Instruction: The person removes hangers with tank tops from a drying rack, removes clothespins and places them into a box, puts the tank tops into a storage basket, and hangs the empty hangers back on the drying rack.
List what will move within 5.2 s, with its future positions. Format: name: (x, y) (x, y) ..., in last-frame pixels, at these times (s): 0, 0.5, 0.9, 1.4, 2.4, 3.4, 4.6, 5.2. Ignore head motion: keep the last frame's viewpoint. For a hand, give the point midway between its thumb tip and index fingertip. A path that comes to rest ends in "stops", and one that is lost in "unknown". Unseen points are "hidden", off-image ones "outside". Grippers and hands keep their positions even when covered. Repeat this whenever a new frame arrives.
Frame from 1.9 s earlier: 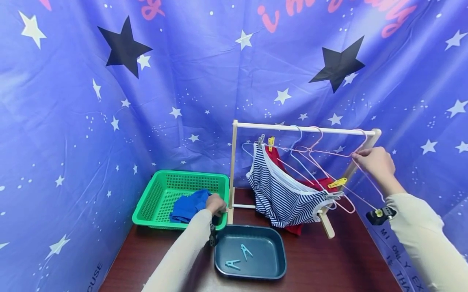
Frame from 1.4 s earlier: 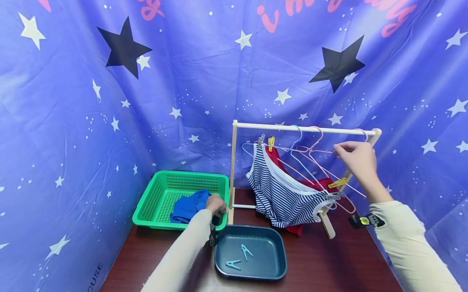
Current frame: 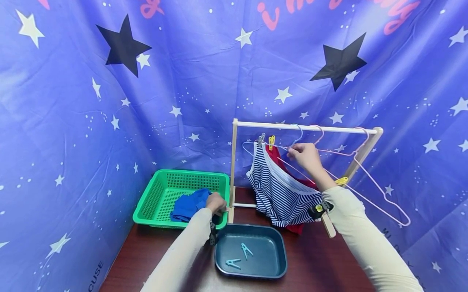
light blue wire hanger: (290, 152) (290, 151) (294, 151) (303, 150) (292, 174) (280, 183) (279, 187) (275, 188)
navy and white striped tank top: (284, 194) (283, 193) (282, 191) (284, 189) (278, 208) (272, 212) (275, 216) (273, 217)
gray clothespin: (261, 140) (260, 138) (262, 138) (268, 135) (258, 164) (247, 177) (246, 181) (242, 183)
gray clothespin: hidden hidden hidden (353, 192) (339, 205) (327, 210) stops
left hand: (229, 208) (229, 208) (229, 208) (229, 208) (229, 209) (229, 209) (238, 177) (250, 180)
right hand: (296, 150) (296, 150) (300, 149) (309, 147) (300, 174) (288, 183) (287, 187) (283, 188)

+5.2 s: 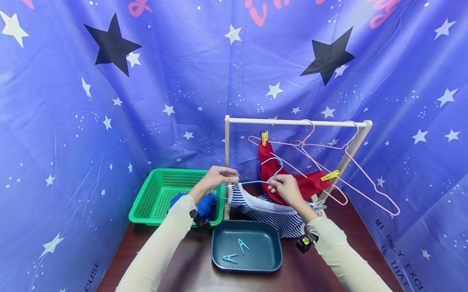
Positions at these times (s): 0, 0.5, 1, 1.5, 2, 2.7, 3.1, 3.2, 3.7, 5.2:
gray clothespin: (236, 179) (234, 181) (234, 182) (233, 182) (233, 182) (230, 181) (229, 180) (229, 180) (231, 181) (251, 202)
left hand: (244, 176) (244, 178) (244, 178) (243, 177) (242, 177) (239, 175) (237, 173) (238, 173) (241, 175) (263, 204)

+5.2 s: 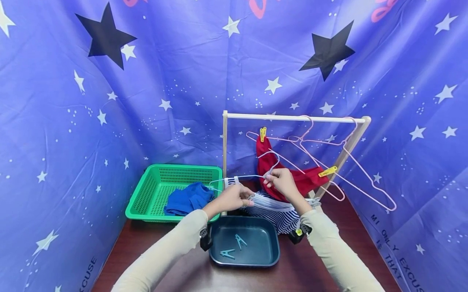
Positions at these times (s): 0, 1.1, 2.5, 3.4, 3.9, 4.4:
light blue wire hanger: (265, 178) (264, 177) (262, 178) (275, 175) (288, 172) (281, 174)
left hand: (261, 200) (267, 230) (268, 239) (264, 244) stops
right hand: (272, 178) (272, 178) (269, 178) (283, 175) (295, 172) (286, 174)

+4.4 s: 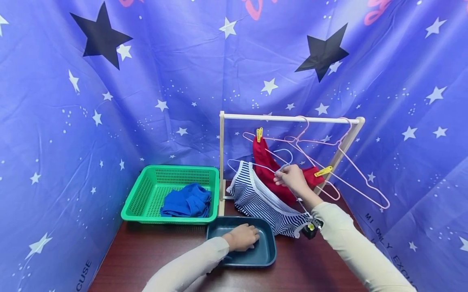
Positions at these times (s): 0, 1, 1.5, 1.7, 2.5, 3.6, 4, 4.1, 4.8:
light blue wire hanger: (277, 174) (255, 181) (250, 181) (249, 181) (247, 181) stops
navy and white striped tank top: (264, 203) (251, 194) (247, 195) (247, 195) (248, 197) (247, 195) stops
gray clothespin: hidden (275, 227) hidden hidden hidden (268, 225) (269, 223) (269, 223) (267, 217)
left hand: (261, 245) (277, 222) (284, 230) (284, 230) (277, 233) (274, 219) (273, 215) stops
right hand: (282, 174) (257, 174) (251, 174) (251, 175) (249, 177) stops

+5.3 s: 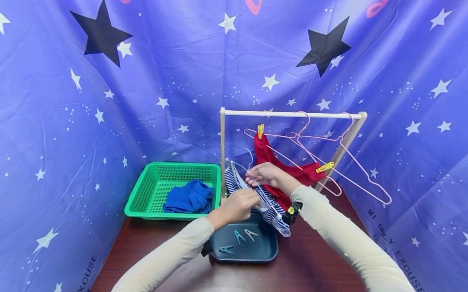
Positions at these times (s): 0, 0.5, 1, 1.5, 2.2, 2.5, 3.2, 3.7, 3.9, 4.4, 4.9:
light blue wire hanger: (249, 175) (251, 175) (255, 175) (258, 174) (257, 174) (257, 173) (257, 174) (259, 173) (261, 173) (270, 171) (280, 172)
gray clothespin: (259, 204) (249, 204) (250, 214) (252, 225) (250, 240) (250, 242) (251, 245) stops
left hand: (263, 204) (256, 204) (258, 215) (259, 224) (256, 241) (255, 245) (250, 245) (250, 246) (251, 246) (251, 246) (257, 236)
right hand: (253, 176) (257, 176) (259, 176) (262, 175) (261, 175) (261, 174) (262, 175) (264, 175) (266, 174) (274, 173) (284, 172)

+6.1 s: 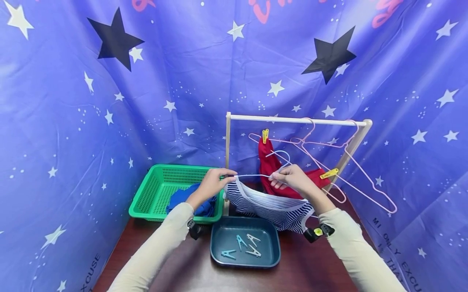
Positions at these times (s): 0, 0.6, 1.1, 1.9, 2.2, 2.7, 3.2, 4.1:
light blue wire hanger: (271, 178) (270, 178) (268, 180) (272, 178) (269, 176) (258, 173) (245, 171) (239, 170)
navy and white striped tank top: (268, 207) (267, 207) (265, 207) (255, 205) (254, 205) (256, 208) (261, 209) (262, 215)
left hand: (242, 176) (238, 178) (229, 177) (214, 177) (213, 182) (226, 186) (254, 196) (275, 204)
right hand: (278, 178) (276, 179) (276, 181) (278, 178) (276, 176) (263, 175) (250, 173) (243, 172)

